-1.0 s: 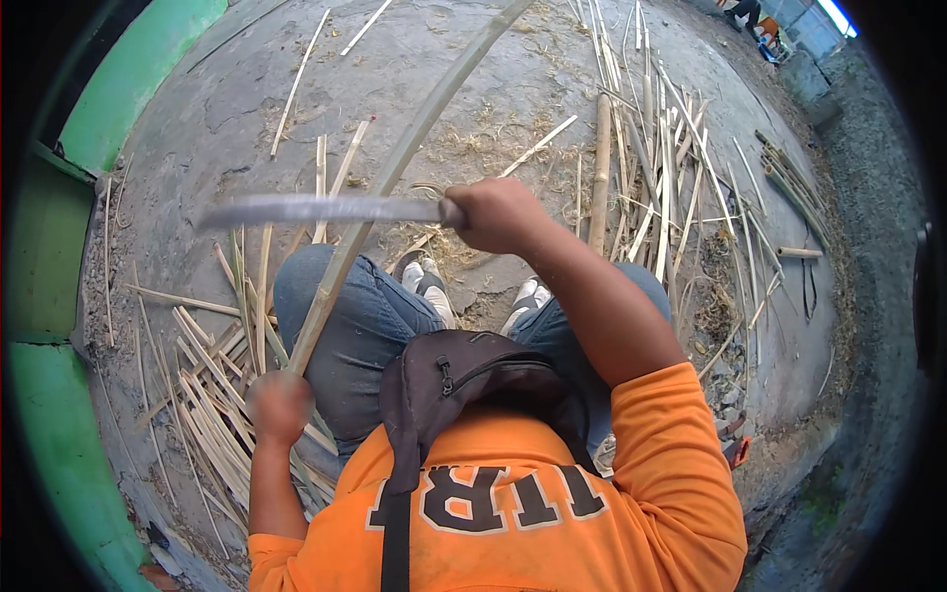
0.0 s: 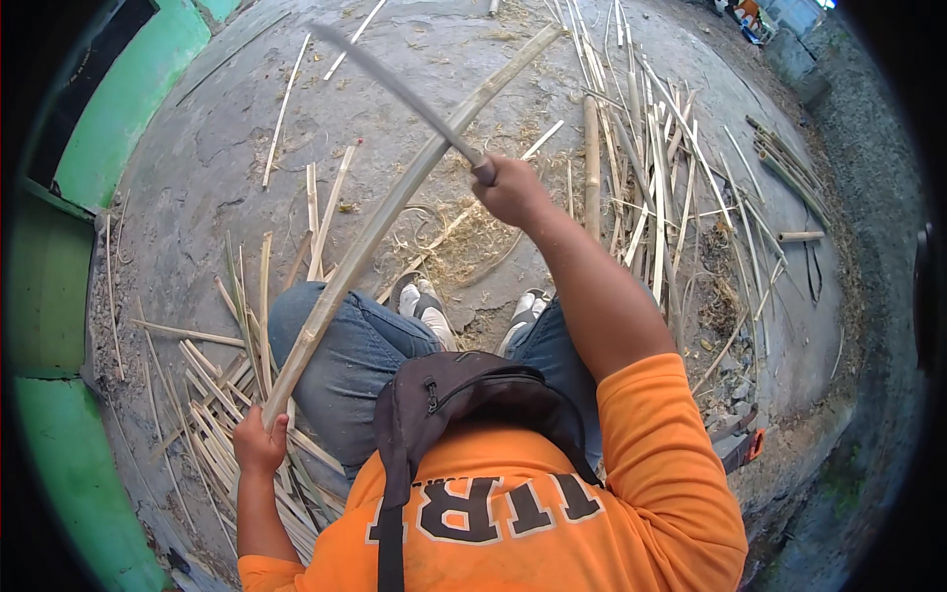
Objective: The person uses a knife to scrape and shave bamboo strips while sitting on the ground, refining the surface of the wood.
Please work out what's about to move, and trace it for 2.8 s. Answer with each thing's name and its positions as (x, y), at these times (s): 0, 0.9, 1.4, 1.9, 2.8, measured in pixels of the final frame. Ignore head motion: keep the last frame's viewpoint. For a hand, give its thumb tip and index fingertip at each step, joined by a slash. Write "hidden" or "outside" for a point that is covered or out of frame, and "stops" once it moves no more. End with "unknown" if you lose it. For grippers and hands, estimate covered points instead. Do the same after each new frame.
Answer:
long machete knife: (407, 98) (398, 137) (400, 126) (424, 106) (348, 194)
long bamboo strip: (388, 212) (371, 241) (374, 234) (377, 238) (370, 226)
left hand: (288, 411)/(267, 416) (280, 444)/(271, 455) (284, 441)/(279, 450) stops
right hand: (477, 178)/(481, 173) (485, 194)/(484, 191) (485, 171)/(492, 175) (499, 166)/(502, 166) (462, 205)/(464, 201)

